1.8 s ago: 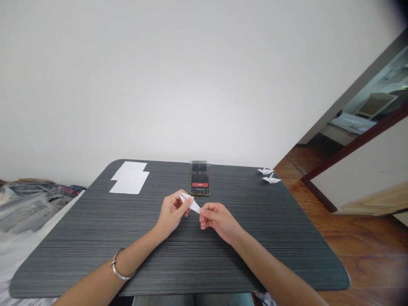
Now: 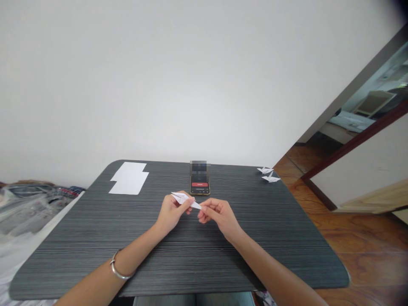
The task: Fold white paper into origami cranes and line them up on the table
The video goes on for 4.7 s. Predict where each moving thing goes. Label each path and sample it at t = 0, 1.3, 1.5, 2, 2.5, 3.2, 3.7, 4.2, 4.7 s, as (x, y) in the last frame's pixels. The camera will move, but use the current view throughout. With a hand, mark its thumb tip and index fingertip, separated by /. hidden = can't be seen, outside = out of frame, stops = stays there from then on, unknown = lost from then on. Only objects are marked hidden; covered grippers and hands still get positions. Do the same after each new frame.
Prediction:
white folded paper crane: (187, 201) (189, 201) (189, 201) (190, 202) (190, 202) (197, 202) (198, 204) (198, 205) (194, 204)
right hand: (200, 207)/(199, 211) (200, 207)/(202, 211) (200, 207)/(202, 211) (200, 208)/(202, 211) (200, 207)/(202, 211) (206, 201)/(205, 204) (206, 202)/(205, 198) (207, 201)/(205, 201) (204, 203)/(205, 204)

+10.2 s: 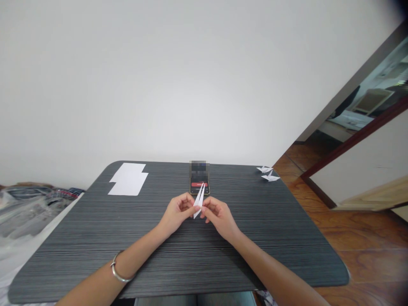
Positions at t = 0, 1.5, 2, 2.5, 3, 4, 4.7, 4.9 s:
left hand: (202, 208)/(193, 208) (201, 206)/(195, 203) (201, 205)/(196, 204) (201, 207)/(200, 206) (201, 208)/(201, 207) (201, 207)/(202, 209) (202, 209)/(196, 205) (200, 208)/(195, 207)
right hand: (200, 208)/(201, 211) (200, 208)/(204, 204) (200, 209)/(200, 203) (200, 208)/(203, 207) (201, 207)/(204, 206) (202, 206)/(204, 209) stops

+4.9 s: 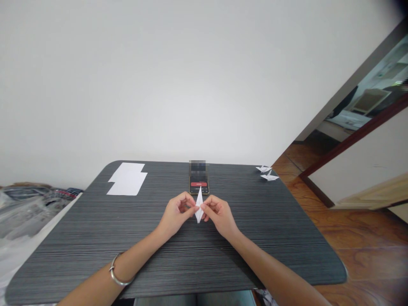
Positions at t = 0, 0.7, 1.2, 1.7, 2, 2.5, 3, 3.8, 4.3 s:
left hand: (200, 208)/(194, 207) (201, 209)/(197, 204) (200, 207)/(198, 206) (199, 205)/(195, 200) (199, 204)/(196, 203) (199, 205)/(196, 199) (199, 205)/(197, 203) (200, 207)/(198, 208) (197, 206)/(198, 210)
right hand: (200, 205)/(203, 210) (200, 207)/(202, 205) (200, 207)/(203, 204) (200, 207)/(203, 203) (201, 207)/(205, 199) (201, 207)/(203, 201) (200, 207)/(203, 202) (200, 207)/(202, 207) (203, 202)/(204, 203)

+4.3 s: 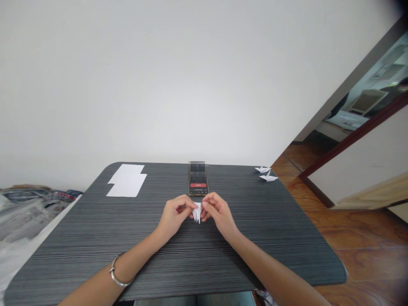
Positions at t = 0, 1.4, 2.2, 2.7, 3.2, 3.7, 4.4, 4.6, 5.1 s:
white folded paper crane: (197, 212) (199, 212) (196, 209) (195, 209) (195, 209) (196, 204) (200, 202) (201, 202) (196, 205)
left hand: (197, 207)/(197, 211) (201, 210)/(197, 202) (198, 204)/(194, 201) (196, 202)/(195, 201) (197, 203)/(198, 208) (198, 209)/(195, 197) (198, 206)/(202, 202) (199, 208)/(201, 203) (200, 214)/(194, 212)
right hand: (202, 203)/(203, 204) (200, 204)/(201, 210) (201, 202)/(199, 206) (199, 209)/(198, 202) (196, 215)/(198, 209) (199, 209)/(202, 206) (200, 207)/(203, 206) (202, 205)/(203, 206) (198, 211)/(199, 211)

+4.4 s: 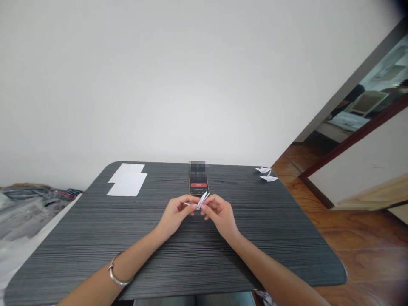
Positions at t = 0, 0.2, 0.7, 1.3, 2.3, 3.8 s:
left hand: (199, 205)/(202, 201) (200, 208)/(202, 203) (200, 214)/(195, 212) (201, 213)/(190, 209) (202, 214)/(198, 209) (200, 210)/(199, 206)

